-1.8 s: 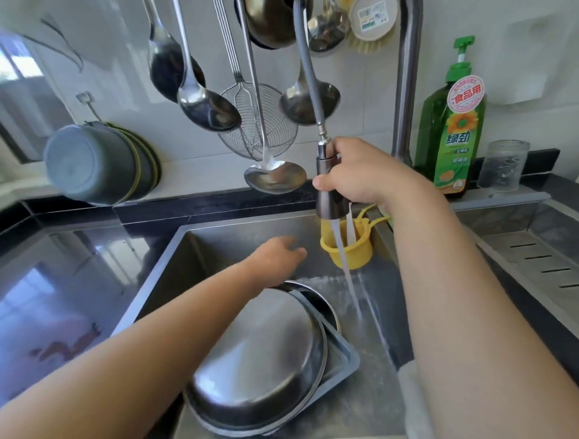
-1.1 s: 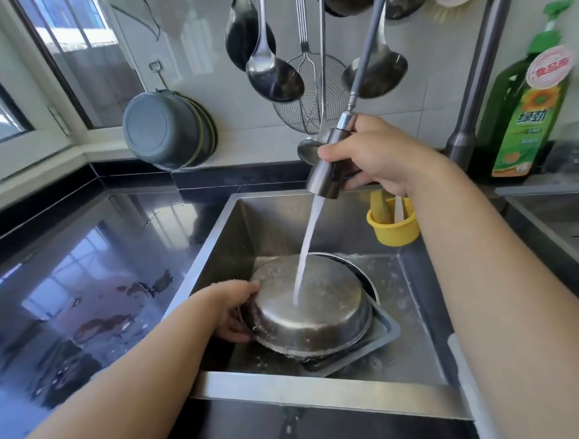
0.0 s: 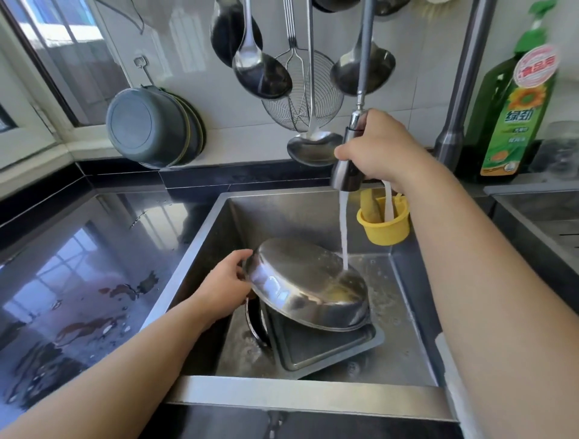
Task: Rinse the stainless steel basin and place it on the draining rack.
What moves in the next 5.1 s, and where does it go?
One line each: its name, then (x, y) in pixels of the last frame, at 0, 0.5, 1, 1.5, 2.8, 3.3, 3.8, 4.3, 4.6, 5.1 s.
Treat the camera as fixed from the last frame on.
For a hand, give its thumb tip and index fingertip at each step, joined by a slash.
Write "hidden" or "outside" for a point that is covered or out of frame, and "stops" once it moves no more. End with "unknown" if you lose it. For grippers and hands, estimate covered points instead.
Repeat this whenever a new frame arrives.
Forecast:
pull-out faucet spray head: (351, 157) (382, 150) (374, 149) (342, 149) (346, 160) (333, 155) (336, 155) (306, 159) (297, 150) (346, 163)
shallow stainless steel basin: (308, 284) (323, 246) (293, 278) (325, 292) (270, 268) (269, 251) (270, 235) (297, 249) (307, 270) (298, 276)
left hand: (255, 285)/(255, 258) (278, 211)/(278, 189) (230, 235)/(225, 252) (252, 288)/(261, 290) (226, 230)/(228, 254) (229, 217)/(242, 220) (218, 212)/(231, 213) (234, 233)/(239, 242) (243, 266)/(252, 261) (252, 260)/(236, 229)
right hand: (334, 151)/(344, 137) (370, 144)/(376, 120) (358, 146)/(371, 127) (330, 141)/(348, 129) (333, 150)/(344, 134) (323, 145)/(339, 127) (325, 148)/(341, 129) (299, 152)/(304, 142) (290, 139)/(309, 127) (333, 161)/(342, 146)

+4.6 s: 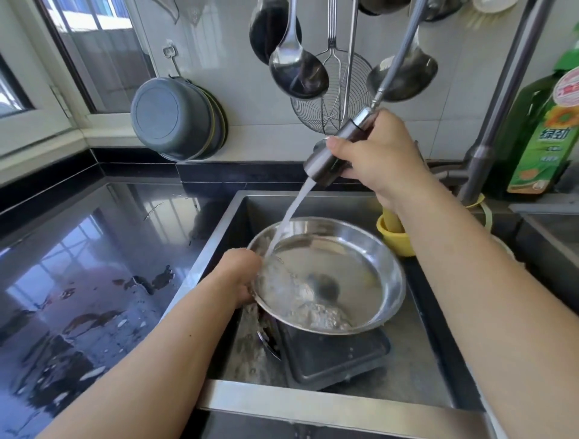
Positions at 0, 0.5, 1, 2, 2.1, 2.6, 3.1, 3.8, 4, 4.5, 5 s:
pull-out faucet spray head: (336, 152) (386, 169) (362, 159) (357, 153) (351, 150) (374, 162) (397, 44) stops
shallow stainless steel basin: (327, 275) (318, 282) (323, 282) (303, 261) (307, 261) (302, 266) (305, 251) (428, 206) (544, 215) outside outside
left hand: (260, 266)/(269, 262) (271, 261)/(254, 228) (275, 283)/(285, 257) (285, 235)/(293, 236) (291, 241)/(299, 233) (280, 240)/(290, 225) (263, 202)/(264, 188) (390, 201)/(403, 178) (556, 216)/outside outside (366, 298)/(363, 306)
right hand: (326, 140)/(345, 129) (368, 166)/(378, 152) (345, 150)/(367, 134) (343, 142)/(358, 127) (336, 141)/(352, 125) (361, 155)/(367, 144) (413, 168)/(432, 125) outside outside outside outside/(576, 213)

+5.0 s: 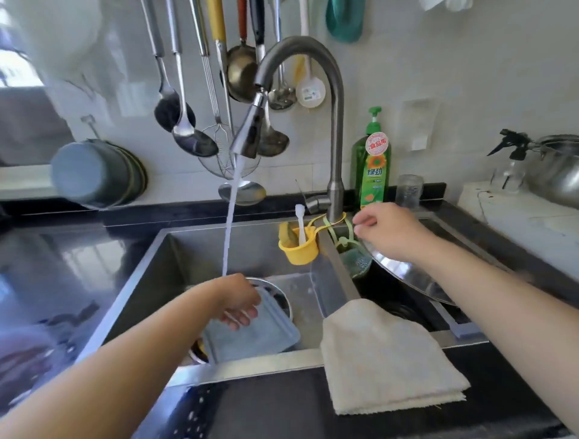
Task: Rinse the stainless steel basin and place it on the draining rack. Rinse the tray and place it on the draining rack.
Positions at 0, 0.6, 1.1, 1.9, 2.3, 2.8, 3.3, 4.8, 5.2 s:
pull-out faucet spray head: (249, 129) (249, 129) (249, 129) (242, 198) (228, 207) (258, 206) (264, 209) (255, 206) (232, 206)
gray rectangular tray: (251, 329) (244, 332) (223, 306) (216, 291) (228, 286) (230, 305) (232, 300) (229, 286) (225, 271)
left hand: (256, 299)/(256, 305) (202, 336)/(201, 342) (199, 283)/(203, 286) (191, 287)/(195, 274) (193, 284)/(201, 276) (198, 291)/(205, 269) (188, 283)/(206, 278) (195, 282)/(209, 282) (193, 273)/(205, 271)
right hand: (355, 226)/(351, 223) (274, 271)/(270, 270) (273, 210)/(273, 200) (228, 195)/(235, 189) (219, 206)/(224, 190) (244, 205)/(257, 190) (250, 209)/(258, 194) (242, 207)/(251, 190) (223, 206)/(233, 189)

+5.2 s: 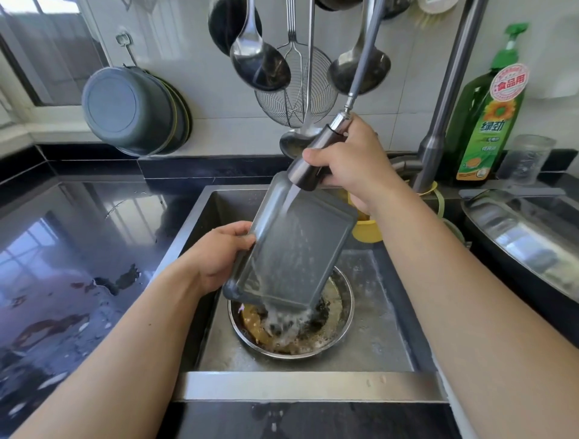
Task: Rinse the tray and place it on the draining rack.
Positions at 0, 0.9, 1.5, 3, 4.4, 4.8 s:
pull-out faucet spray head: (316, 158) (311, 154) (358, 163) (367, 168) (351, 41) (351, 41)
shallow stainless steel basin: (531, 240) (531, 240) (531, 240) (531, 240) (531, 240) (563, 242)
gray rectangular tray: (292, 243) (297, 270) (280, 258) (297, 276) (273, 260) (351, 261)
left hand: (254, 241)/(268, 240) (260, 250)/(270, 252) (239, 238)/(246, 243) (258, 276)/(265, 276) (263, 212)/(263, 210) (290, 229)/(298, 226)
right hand: (303, 156)/(318, 134) (293, 152)/(311, 128) (337, 161)/(353, 138) (346, 169)/(355, 151) (452, 211)/(460, 181) (533, 247)/(539, 209)

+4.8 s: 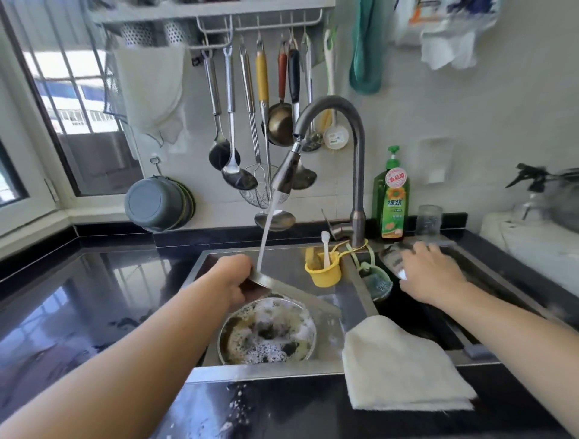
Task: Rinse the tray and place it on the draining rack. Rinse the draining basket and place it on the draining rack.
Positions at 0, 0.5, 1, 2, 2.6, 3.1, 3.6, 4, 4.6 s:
shallow stainless steel basin: (434, 276) (455, 258) (455, 258) (408, 270) stops
gray rectangular tray: (289, 291) (358, 293) (444, 293) (453, 316) (453, 316) hidden hidden hidden hidden
black perforated draining basket: hidden hidden hidden hidden hidden hidden (267, 356) (264, 349) (252, 320)
left hand: (253, 273)/(258, 271) (317, 264)/(321, 264) (412, 271)/(419, 267) (234, 328)/(233, 330) (250, 336)/(244, 338) (264, 356)/(266, 322) (276, 339)/(259, 341) (267, 339)/(261, 343) (233, 319)/(242, 306)
right hand: (402, 278)/(406, 255) (428, 242)/(461, 251) (438, 244)/(464, 246) (314, 288)/(314, 296) (311, 288)/(306, 294) (307, 292)/(302, 298) (303, 292)/(299, 298) (306, 294)/(302, 299) (296, 234)/(299, 227)

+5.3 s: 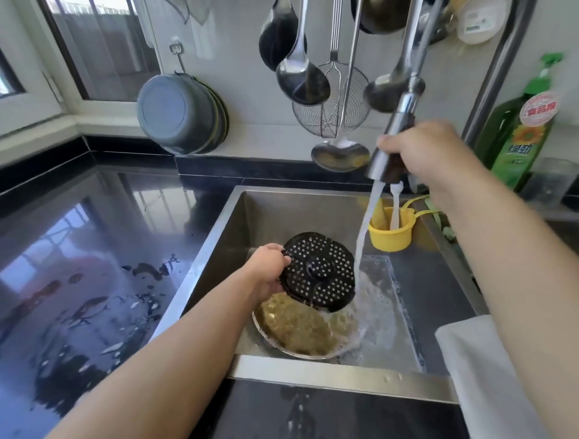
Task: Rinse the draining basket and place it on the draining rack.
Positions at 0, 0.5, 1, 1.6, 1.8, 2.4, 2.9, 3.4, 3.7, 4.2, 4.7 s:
pull-out faucet spray head: (391, 145) (353, 176) (376, 179) (377, 177) (352, 174) (357, 175) (374, 178) (380, 176) (363, 174) (375, 180) (365, 174)
black perforated draining basket: (317, 271) (331, 277) (323, 279) (325, 274) (329, 274) (316, 266) (307, 268) (322, 281) (334, 273) (326, 256) (329, 268)
left hand: (285, 262)/(291, 255) (291, 274)/(300, 263) (288, 272)/(298, 263) (290, 269)/(301, 259) (293, 269)/(302, 259) (291, 257)/(297, 242) (291, 269)/(295, 247) (296, 254)/(299, 264) (299, 268)/(308, 269) (291, 259)/(302, 254) (294, 262)/(305, 259)
right hand: (376, 137)/(379, 140) (343, 172)/(357, 154) (364, 176)/(380, 155) (366, 175)/(384, 154) (345, 172)/(361, 154) (351, 172)/(369, 156) (365, 175)/(381, 155) (370, 177)/(387, 156) (355, 174)/(373, 153) (367, 179)/(376, 159) (351, 173)/(375, 154)

